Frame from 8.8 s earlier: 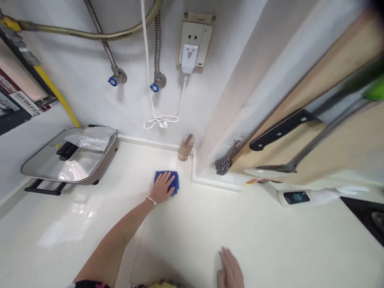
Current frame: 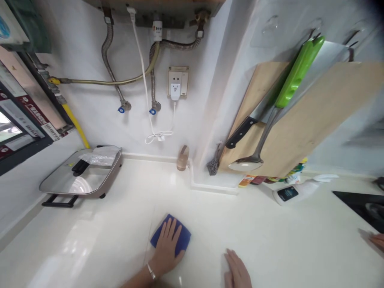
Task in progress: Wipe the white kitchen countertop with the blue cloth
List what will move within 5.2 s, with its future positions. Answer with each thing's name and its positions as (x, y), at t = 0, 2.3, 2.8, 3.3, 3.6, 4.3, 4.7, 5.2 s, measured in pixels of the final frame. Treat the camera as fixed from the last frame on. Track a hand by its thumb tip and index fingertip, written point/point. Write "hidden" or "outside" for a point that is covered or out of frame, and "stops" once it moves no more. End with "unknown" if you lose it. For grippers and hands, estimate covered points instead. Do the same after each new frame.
blue cloth: (171, 235) (135, 169) (130, 175) (128, 214) (146, 250) (192, 212) (177, 195) (176, 206)
left hand: (180, 249)/(182, 227) (143, 169)/(139, 163) (139, 174)/(134, 167) (140, 213)/(134, 202) (160, 252)/(153, 232) (203, 219)/(199, 203) (188, 197)/(182, 186) (173, 219)/(169, 206)

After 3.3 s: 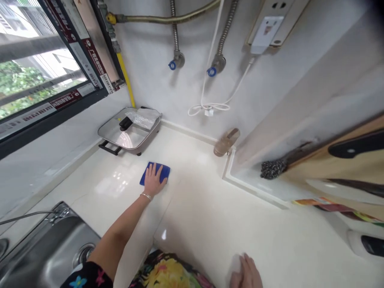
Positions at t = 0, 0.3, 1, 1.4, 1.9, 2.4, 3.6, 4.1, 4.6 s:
blue cloth: (155, 174) (164, 209) (215, 198) (204, 176) (201, 187) (199, 189) (204, 174) (240, 218) (296, 240)
left hand: (165, 178)/(161, 166) (175, 216)/(173, 199) (226, 210)/(227, 194) (215, 182)/(212, 169) (195, 196)/(193, 184) (114, 275)/(111, 260) (119, 266)/(113, 257) unknown
right hand: (237, 271)/(242, 255) (240, 276)/(243, 258) (242, 276)/(242, 261) (244, 276)/(243, 260) (241, 276)/(240, 260) (203, 201)/(201, 189) (196, 181)/(199, 170) (235, 227)/(236, 213) (285, 230)/(299, 227)

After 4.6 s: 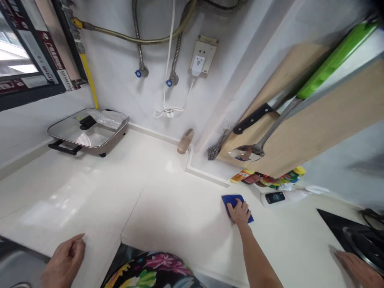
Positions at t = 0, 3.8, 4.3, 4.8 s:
blue cloth: (237, 208) (161, 148) (161, 151) (149, 182)
right hand: (230, 202)/(238, 199) (156, 152)/(158, 145) (156, 156)/(158, 147) (143, 192)/(144, 178)

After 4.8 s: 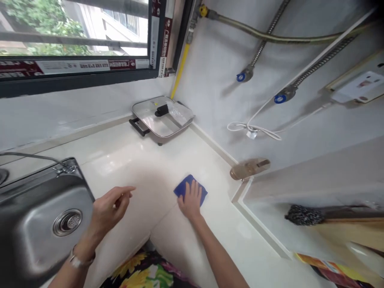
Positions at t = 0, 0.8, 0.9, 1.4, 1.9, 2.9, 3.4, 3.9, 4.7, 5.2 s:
blue cloth: (191, 190) (157, 180) (158, 175) (181, 146) (195, 140) (142, 152) (135, 139) (128, 133) (133, 183) (131, 168)
left hand: (126, 196)/(128, 189) (115, 201)/(118, 196) (115, 201)/(118, 196) (117, 201)/(120, 198) (117, 201)/(121, 199) (117, 202)/(123, 202) (115, 203)/(121, 202) (116, 205)/(122, 204) stops
right hand: (182, 197)/(188, 184) (148, 190)/(151, 174) (150, 183)/(153, 169) (174, 149)/(178, 141) (185, 139)/(192, 134) (140, 161)/(136, 150) (134, 145)/(131, 135) (127, 137)/(123, 133) (131, 192)/(124, 183) (126, 177)/(122, 165)

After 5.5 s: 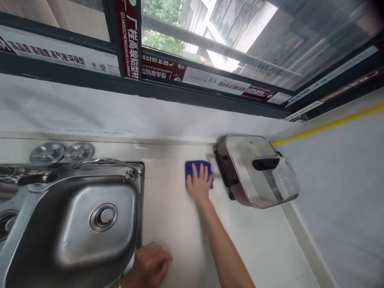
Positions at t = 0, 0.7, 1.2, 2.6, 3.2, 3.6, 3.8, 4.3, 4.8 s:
blue cloth: (199, 174) (169, 158) (161, 207) outside outside outside outside outside outside
left hand: (162, 258)/(170, 261) (163, 262)/(168, 264) (164, 282)/(174, 285) outside outside outside unknown
right hand: (189, 177)/(193, 164) (156, 161)/(162, 149) (151, 223)/(147, 206) outside/(199, 269) outside outside outside outside unknown

